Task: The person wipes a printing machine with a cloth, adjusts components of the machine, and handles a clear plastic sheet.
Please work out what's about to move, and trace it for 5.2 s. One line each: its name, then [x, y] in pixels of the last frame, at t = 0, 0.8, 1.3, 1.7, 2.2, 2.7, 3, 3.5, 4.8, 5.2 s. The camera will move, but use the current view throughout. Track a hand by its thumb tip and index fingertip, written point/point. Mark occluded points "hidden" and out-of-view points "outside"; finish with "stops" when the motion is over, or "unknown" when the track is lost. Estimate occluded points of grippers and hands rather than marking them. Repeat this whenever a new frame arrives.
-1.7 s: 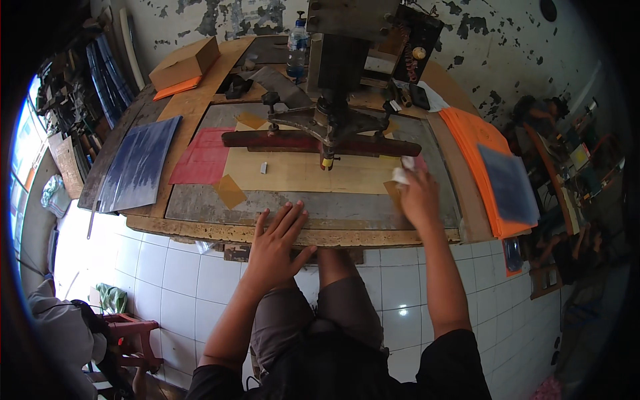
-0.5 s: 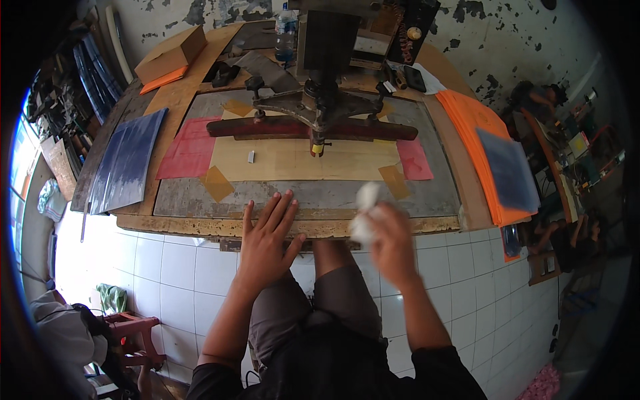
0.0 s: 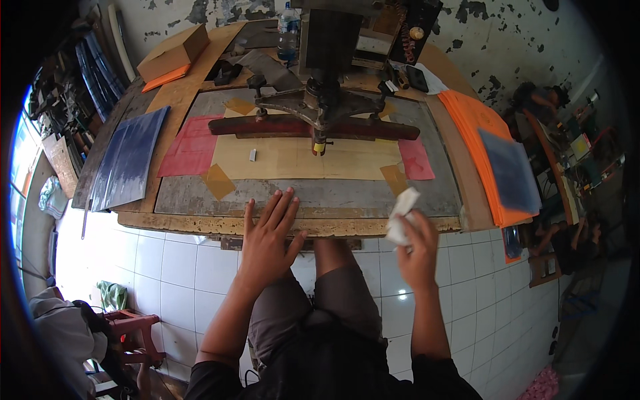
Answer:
white cloth: [402, 216] [323, 210] [415, 208] [362, 232] [412, 230] [433, 205] [350, 191] [457, 181] [460, 175] [396, 183]
right hand: [401, 240]/[399, 217] [338, 234]/[324, 211] [407, 228]/[409, 208] [362, 250]/[356, 237] [396, 251]/[401, 234] [432, 221]/[434, 201] [367, 212]/[352, 191] [416, 226]/[426, 195] [458, 181]/[469, 167] [399, 196]/[403, 170]

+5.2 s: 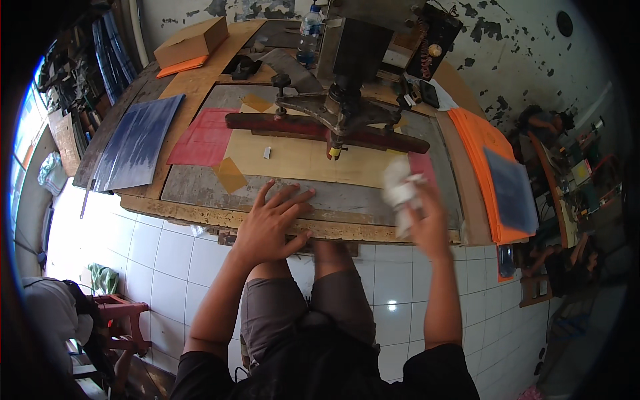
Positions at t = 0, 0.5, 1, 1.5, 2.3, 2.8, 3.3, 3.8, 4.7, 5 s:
white cloth: [401, 193] [352, 184] [328, 172] [423, 179] [364, 202] [324, 213] [440, 208] [405, 208] [316, 229] [419, 211]
left hand: [308, 234]/[305, 211] [306, 234]/[306, 214] [309, 232]/[306, 212] [311, 233]/[309, 214] [308, 232]/[306, 213] [301, 223]/[296, 176] [304, 223]/[308, 199] [310, 217]/[307, 192] [301, 192]/[308, 185] [311, 205]/[309, 186]
right hand: [404, 206]/[410, 181] [349, 216]/[342, 204] [327, 189]/[324, 170] [415, 182]/[412, 166] [359, 229]/[355, 208] [315, 236]/[307, 217] [430, 222]/[433, 207] [395, 223]/[397, 210] [290, 250]/[280, 233] [406, 224]/[409, 210]

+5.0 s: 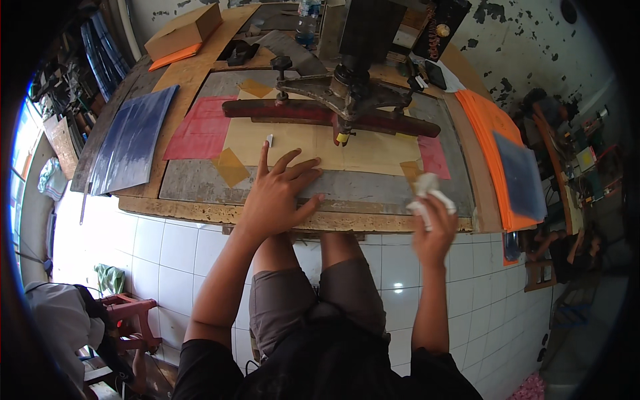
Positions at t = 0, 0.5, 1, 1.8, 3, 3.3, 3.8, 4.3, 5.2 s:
white cloth: [430, 198] [345, 217] [388, 221] [467, 222] [475, 178] stops
clear plastic sheet: [352, 198] [352, 198] [352, 198] [352, 198] [344, 211] [336, 226] [344, 228] [369, 221] [339, 197]
left hand: [319, 195]/[316, 174] [314, 192]/[315, 165] [318, 194]/[313, 164] [319, 196]/[315, 167] [274, 193]/[277, 173] [278, 241]/[265, 216] [284, 243]/[278, 216] [344, 239]/[338, 206] [285, 181]/[286, 160]
right hand: [417, 212]/[420, 197] [311, 243]/[299, 231] [362, 244]/[357, 235] [463, 232]/[467, 214] [399, 249]/[411, 218] [395, 246]/[402, 225] [415, 252]/[401, 255] [439, 214]/[430, 207] [406, 170]/[396, 152]

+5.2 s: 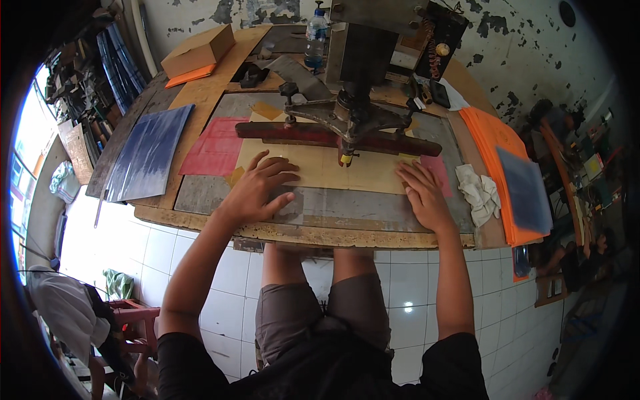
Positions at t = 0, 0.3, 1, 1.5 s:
clear plastic sheet: [345, 215] [342, 214] [332, 219] [334, 219]
left hand: [293, 198]/[295, 179] [291, 197]/[290, 179] [295, 193]/[288, 167] [296, 192]/[288, 165]

